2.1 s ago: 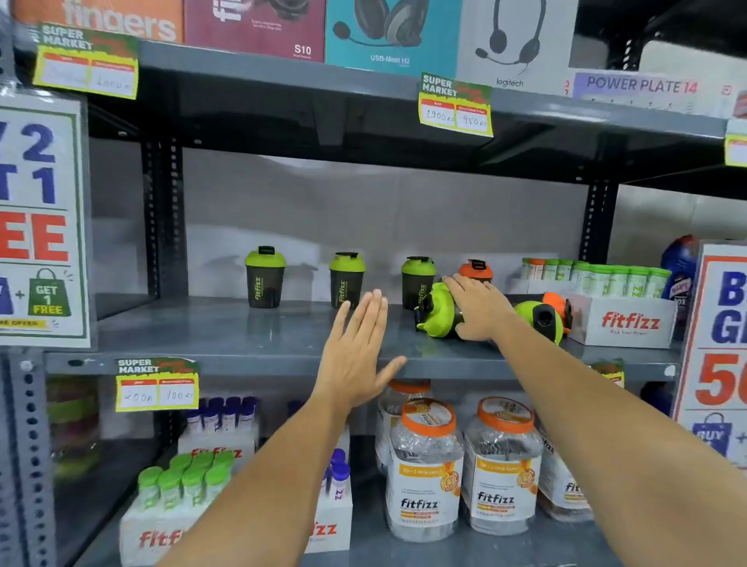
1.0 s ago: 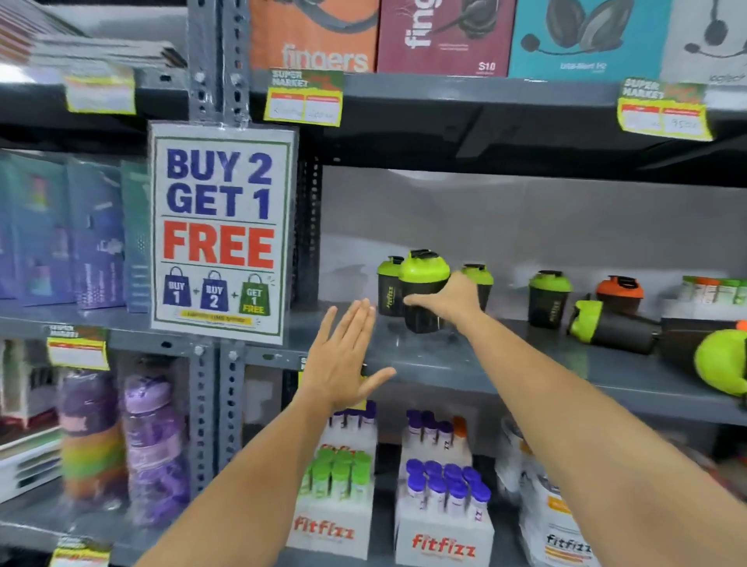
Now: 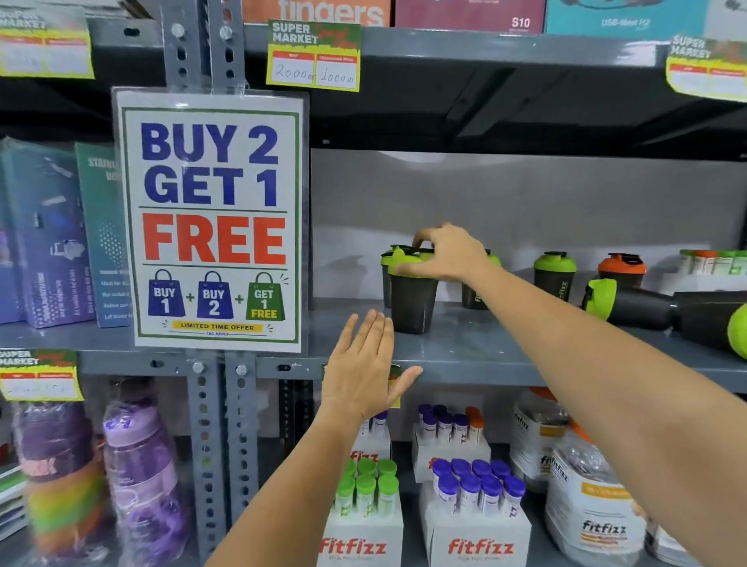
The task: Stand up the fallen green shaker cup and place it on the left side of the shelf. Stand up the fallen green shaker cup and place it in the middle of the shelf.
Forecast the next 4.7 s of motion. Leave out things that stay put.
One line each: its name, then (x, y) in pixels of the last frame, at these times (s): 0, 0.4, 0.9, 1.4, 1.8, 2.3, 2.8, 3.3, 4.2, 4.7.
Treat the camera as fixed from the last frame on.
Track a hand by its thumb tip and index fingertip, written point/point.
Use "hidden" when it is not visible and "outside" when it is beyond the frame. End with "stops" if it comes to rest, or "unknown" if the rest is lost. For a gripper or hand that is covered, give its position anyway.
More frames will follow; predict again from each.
green-lidded black shaker cup: (630, 305) (630, 305) (630, 305) (630, 305) (633, 304) (607, 289) (524, 293) (519, 293) (512, 292) (512, 292)
left hand: (415, 357)/(377, 327) (415, 359)/(379, 328) (414, 358)/(377, 331) (404, 344)/(371, 324) (555, 353)/(507, 323) (551, 351)/(504, 324) (549, 355)/(503, 325) (551, 356)/(503, 327) (556, 351)/(504, 325) (664, 345)/(593, 307)
right hand: (395, 262)/(413, 248) (400, 277)/(416, 252) (405, 287)/(411, 244) (490, 274)/(510, 238) (599, 305)/(627, 264) (592, 314)/(614, 293) (510, 270)/(520, 279) (504, 272)/(511, 250) (591, 273)/(602, 254) (724, 347)/(732, 309)

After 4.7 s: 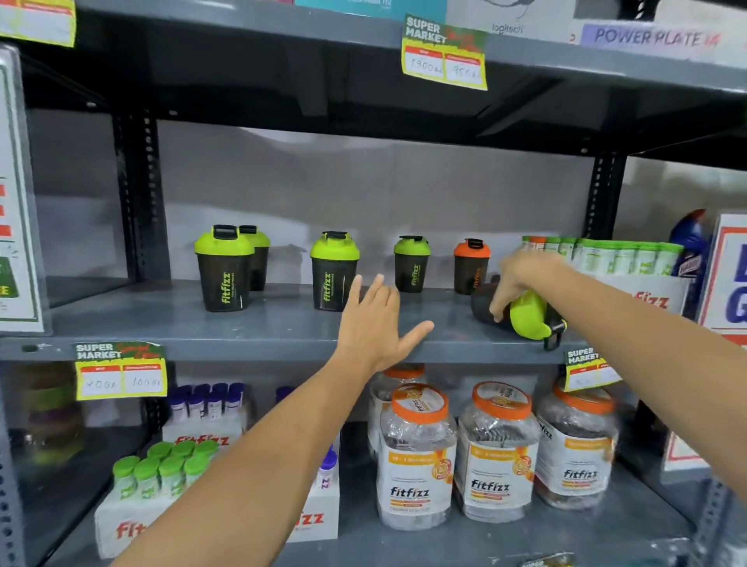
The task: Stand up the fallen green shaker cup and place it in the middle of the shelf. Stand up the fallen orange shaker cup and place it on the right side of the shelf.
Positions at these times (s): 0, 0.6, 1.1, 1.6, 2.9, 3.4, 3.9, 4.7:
green-lidded black shaker cup: (519, 311) (436, 277) stops
orange-lidded black shaker cup: (528, 284) (528, 284) (528, 284) (528, 284) (528, 284) (541, 298) (529, 274) (518, 278)
left hand: (426, 320)/(390, 286) (428, 342)/(382, 317) (428, 342)/(384, 318) (429, 341)/(385, 316) (429, 339)/(384, 329) (482, 340)/(438, 312) (517, 335)/(463, 300) (513, 344)/(462, 322)
right hand: (490, 322)/(514, 288) (444, 273)/(418, 273) (435, 288)/(403, 241) (420, 245)/(435, 232) (418, 261)/(435, 242) (505, 288)/(531, 259) (540, 277)/(515, 255) (496, 268)/(486, 221)

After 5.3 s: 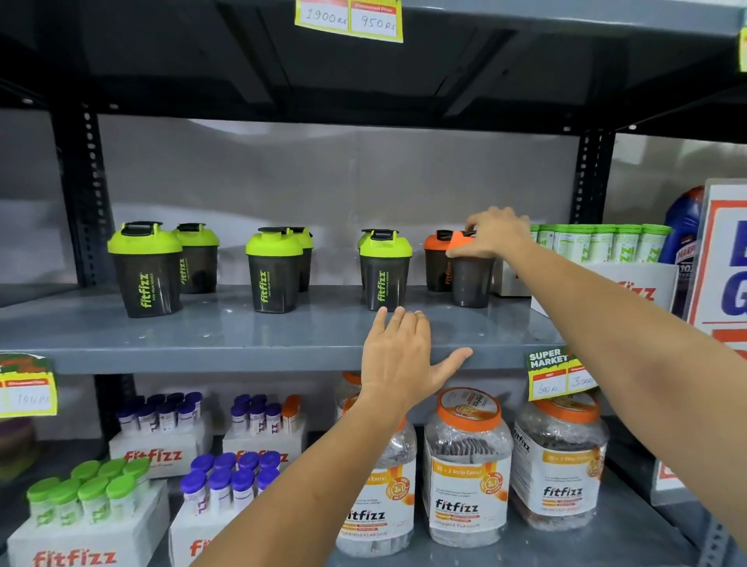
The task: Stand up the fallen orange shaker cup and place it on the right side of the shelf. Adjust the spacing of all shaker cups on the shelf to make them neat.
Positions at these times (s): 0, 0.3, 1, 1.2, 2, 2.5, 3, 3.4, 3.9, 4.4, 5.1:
left hand: (463, 345)/(412, 322) (462, 346)/(411, 326) (462, 344)/(412, 326) (463, 345)/(414, 329) (449, 308)/(455, 298) (450, 309)/(454, 305) (386, 305)/(376, 300) (387, 300)/(369, 289) (314, 309)/(298, 317) (275, 310)/(262, 308) (189, 315)/(156, 321)
right hand: (448, 248)/(470, 231) (446, 241)/(462, 226) (450, 252)/(462, 224) (457, 259)/(463, 226) (494, 281)/(488, 286) (494, 279)/(485, 291) (415, 268)/(403, 287) (406, 276)/(397, 290) (374, 263)/(366, 297) (289, 268)/(287, 290) (249, 278)/(230, 309)

